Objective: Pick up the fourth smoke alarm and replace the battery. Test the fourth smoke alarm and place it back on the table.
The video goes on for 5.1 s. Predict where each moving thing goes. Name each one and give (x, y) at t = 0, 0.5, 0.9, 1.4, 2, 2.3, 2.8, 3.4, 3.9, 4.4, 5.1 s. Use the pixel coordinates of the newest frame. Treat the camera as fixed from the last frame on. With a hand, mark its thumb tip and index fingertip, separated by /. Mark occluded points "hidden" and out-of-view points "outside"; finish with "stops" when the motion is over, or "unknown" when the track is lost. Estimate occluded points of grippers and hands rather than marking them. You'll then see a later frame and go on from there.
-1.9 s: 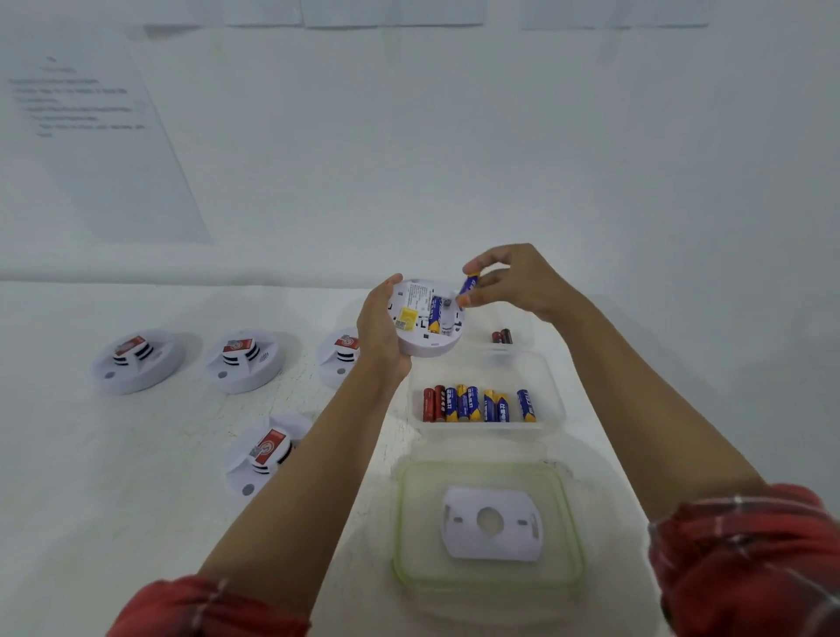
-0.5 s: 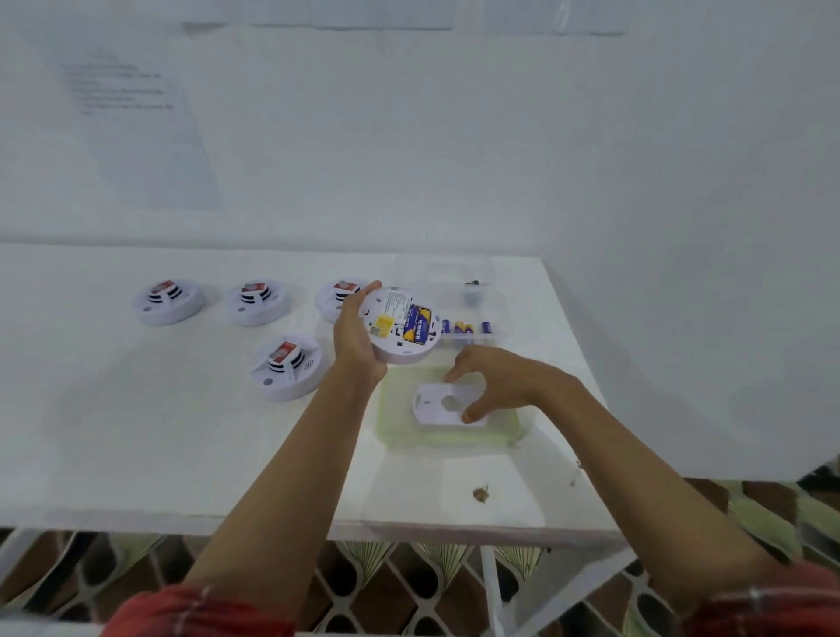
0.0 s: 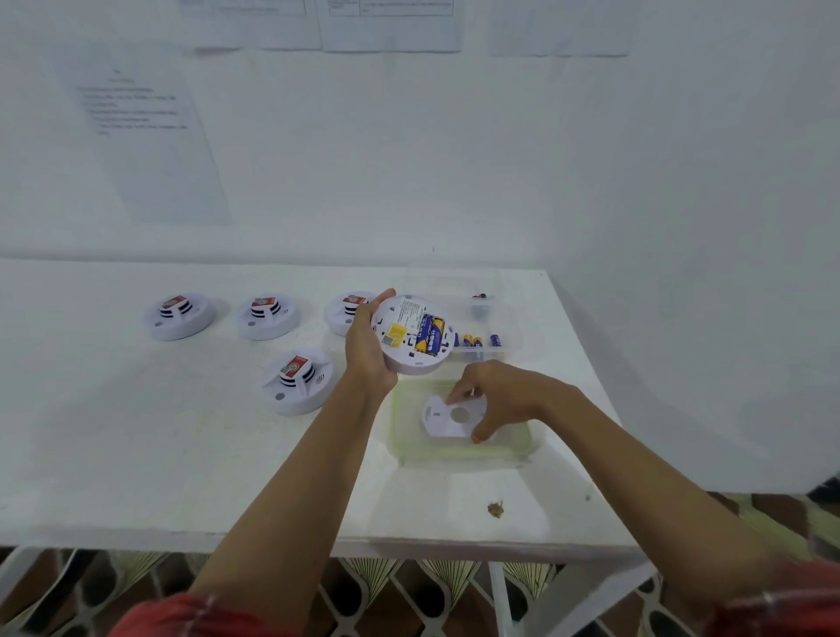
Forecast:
white round smoke alarm: (412, 334) (424, 337) (426, 338) (430, 337) (435, 336) (431, 340) (427, 330) (419, 314) (288, 319) (188, 354) (170, 360)
white mounting plate: (457, 416) (431, 328) (427, 332) (432, 332) (438, 333) (436, 337) (431, 326) hidden hidden hidden hidden
left hand: (376, 303)/(395, 292) (396, 299)/(411, 298) (405, 300)/(416, 299) (412, 300)/(426, 297) (417, 303)/(427, 300) (409, 305)/(420, 305) (399, 297)/(407, 288) (402, 284)/(406, 264) (259, 315)/(284, 311) (166, 345)/(189, 342) (156, 352)/(185, 351)
right hand: (471, 438)/(446, 399) (432, 358)/(419, 316) (428, 361)/(414, 322) (430, 362)/(419, 323) (437, 357)/(427, 322) (437, 357)/(424, 328) (426, 343)/(422, 305) (402, 339)/(426, 277) (276, 332)/(301, 294) (172, 377)/(212, 330) (157, 376)/(172, 344)

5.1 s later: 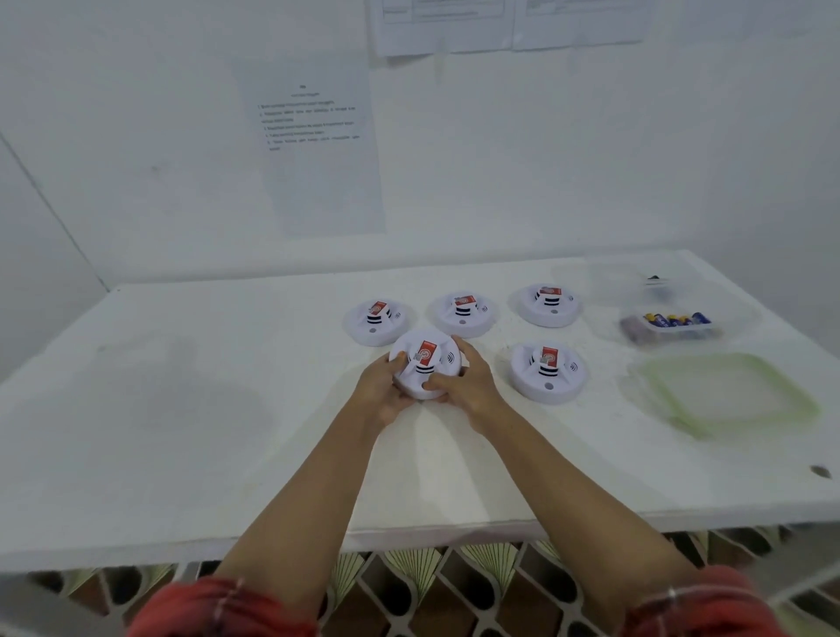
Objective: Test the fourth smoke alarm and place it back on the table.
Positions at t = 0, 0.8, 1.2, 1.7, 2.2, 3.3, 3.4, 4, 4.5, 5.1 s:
left hand: (408, 356)/(421, 353) (409, 353)/(422, 349) (414, 347)/(415, 333) (410, 347)/(409, 330) (411, 348)/(410, 331) (410, 354)/(407, 336) (409, 354)/(407, 336) (409, 354)/(408, 335) (409, 354)/(407, 336) (398, 361)/(397, 340)
right hand: (426, 378)/(434, 346) (424, 374)/(435, 339) (443, 366)/(448, 329) (448, 366)/(445, 335) (449, 366)/(446, 336) (450, 366)/(445, 338) (450, 367)/(445, 337) (449, 368)/(444, 338) (450, 366)/(445, 338) (451, 380)/(444, 357)

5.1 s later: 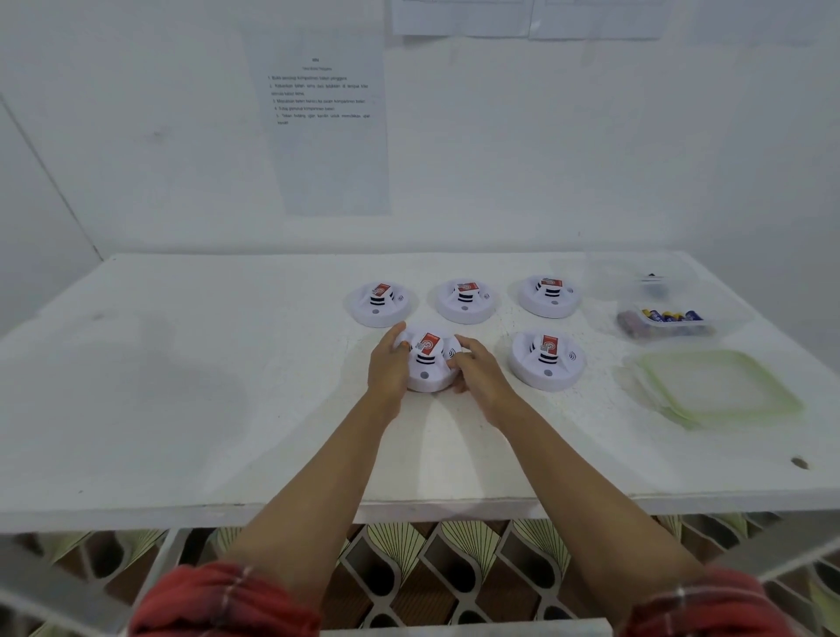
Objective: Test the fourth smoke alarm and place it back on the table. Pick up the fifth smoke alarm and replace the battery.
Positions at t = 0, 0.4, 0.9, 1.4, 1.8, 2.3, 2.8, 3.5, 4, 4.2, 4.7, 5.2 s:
white round smoke alarm: (381, 302) (381, 302) (381, 302) (383, 297) (424, 247) (607, 252) (675, 255) (677, 259) (676, 268) (676, 268) (685, 285) (688, 288)
white mounting plate: hidden hidden hidden hidden hidden hidden hidden (677, 256) (677, 263) (679, 263) (701, 275) (743, 321)
left hand: (402, 341)/(401, 321) (399, 348)/(397, 332) (374, 316)/(349, 287) (379, 317)/(371, 281) (426, 272)/(409, 228) (615, 276)/(589, 229) (698, 219)/(673, 234) (655, 229)/(681, 225) (655, 236)/(673, 232) (658, 235)/(677, 234) (667, 248)/(687, 248) (678, 257)/(671, 249)
right hand: (453, 363)/(446, 340) (451, 373)/(444, 371) (397, 312)/(409, 282) (383, 321)/(396, 280) (425, 270)/(436, 226) (618, 280)/(616, 228) (666, 270)/(666, 205) (680, 268)/(666, 230) (678, 280)/(667, 251) (682, 284)/(661, 248) (711, 299)/(689, 254) (774, 348)/(719, 307)

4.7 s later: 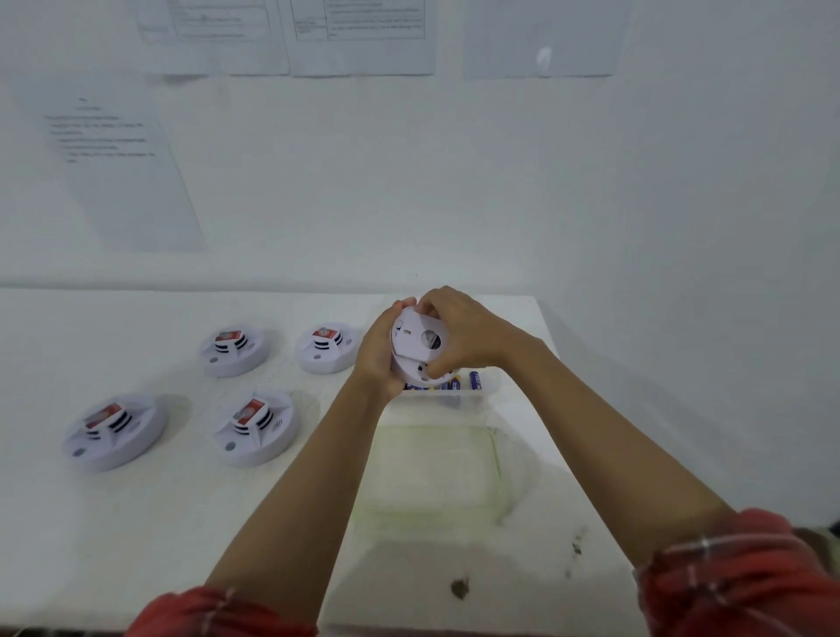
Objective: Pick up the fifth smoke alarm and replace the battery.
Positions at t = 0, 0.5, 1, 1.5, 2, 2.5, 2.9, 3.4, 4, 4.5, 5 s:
white round smoke alarm: (423, 348) (382, 357) (372, 375) (398, 339) (402, 323) (404, 317) (404, 321) (399, 305) stops
white mounting plate: (428, 339) (441, 400) (432, 463) stops
black battery: hidden (402, 364) (391, 381) (418, 339) (418, 320) (461, 384) stops
black battery: hidden (390, 360) (379, 379) (407, 338) (408, 323) (418, 320) (419, 324) (445, 320) (455, 378) stops
red and blue battery: hidden hidden hidden hidden hidden hidden hidden hidden (454, 333) (439, 273) (413, 308)
left hand: (404, 305)/(422, 306) (364, 321)/(362, 312) (346, 345)/(348, 330) (375, 314)/(376, 299) (383, 297)/(384, 284) (387, 296)/(387, 281) (387, 298)/(388, 283) (379, 283)/(380, 269) stops
right hand: (424, 370)/(419, 313) (454, 439)/(422, 381) (389, 384)/(397, 343) (402, 354)/(406, 332) (401, 339)/(408, 308) (409, 315)/(424, 305) (418, 298)/(425, 311) (436, 303)/(448, 300) (460, 324)/(445, 326) (428, 287)/(435, 264) (405, 314)/(409, 287)

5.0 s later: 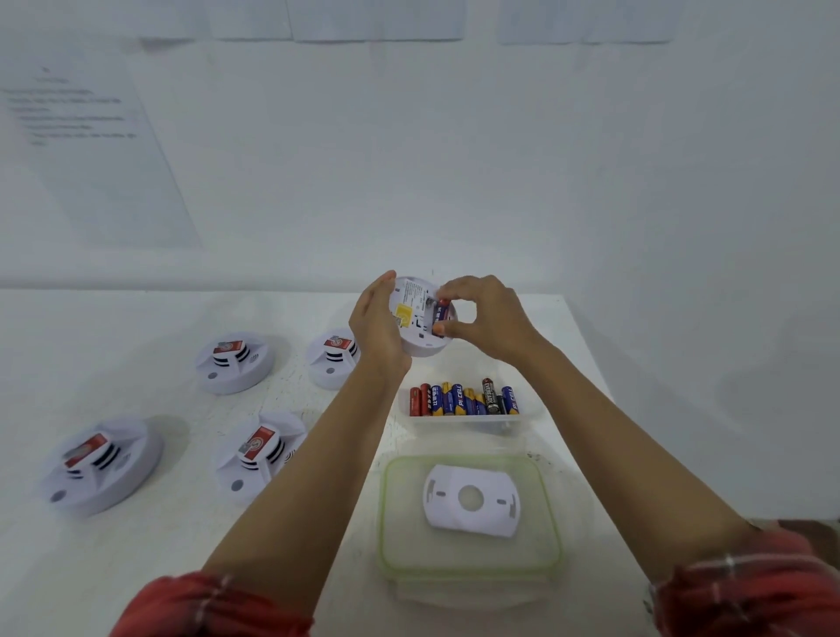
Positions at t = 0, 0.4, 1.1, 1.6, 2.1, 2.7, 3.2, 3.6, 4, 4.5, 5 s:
white round smoke alarm: (421, 315) (428, 307) (428, 307) (430, 318) (418, 347) (390, 414) (384, 406) (399, 407) (406, 395) (407, 405) (406, 396)
white mounting plate: (471, 499) (471, 499) (471, 499) (471, 499) (471, 499) (463, 497) (479, 495) (400, 405) (404, 398) (409, 405) (411, 392)
red and blue battery: (441, 315) (445, 308) (445, 311) (449, 322) (438, 360) (419, 418) (415, 413) hidden hidden hidden hidden
black battery: (491, 334) (491, 334) (489, 330) (439, 319) (428, 357) (402, 421) (397, 415) hidden hidden hidden hidden
left hand: (396, 283)/(397, 275) (403, 278)/(405, 269) (408, 279)/(409, 270) (406, 286)/(409, 278) (392, 307)/(398, 303) (355, 367)/(364, 370) (341, 362)/(362, 356) (368, 360)/(393, 359) (370, 349)/(395, 338) (371, 355)/(386, 351) (371, 356)/(380, 349)
right hand: (432, 324)/(435, 291) (458, 299)/(443, 283) (490, 337)/(478, 327) (432, 334)/(435, 314) (423, 369)/(425, 348) (467, 537)/(459, 471) (484, 529)/(469, 480) (397, 447)/(390, 383) (403, 443)/(389, 375) (406, 443)/(393, 382) (405, 418)/(403, 366)

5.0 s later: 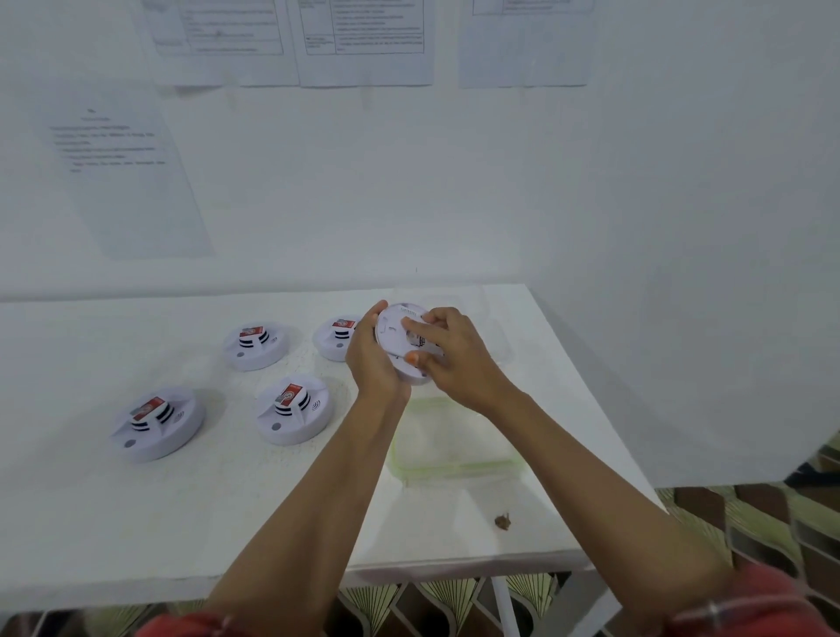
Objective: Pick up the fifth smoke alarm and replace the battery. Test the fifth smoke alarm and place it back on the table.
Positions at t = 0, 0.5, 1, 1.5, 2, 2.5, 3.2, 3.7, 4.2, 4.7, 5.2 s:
white round smoke alarm: (408, 341) (423, 339) (340, 326) (164, 329) (147, 337) (169, 340) stops
white mounting plate: (412, 336) (431, 337) hidden hidden hidden hidden hidden hidden hidden hidden hidden
left hand: (380, 314)/(387, 307) (402, 304)/(412, 294) (306, 318)/(315, 307) (138, 323)/(155, 312) (132, 333)/(148, 323) (154, 334)/(171, 324) (154, 334)/(170, 325) (150, 333)/(161, 317) stops
right hand: (409, 355)/(405, 321) (413, 379)/(406, 295) (334, 337)/(356, 296) (151, 351)/(188, 305) (132, 351)/(168, 316) (148, 351)/(187, 321) (148, 354)/(186, 320) (154, 346)/(184, 312) (178, 342)/(179, 320) stops

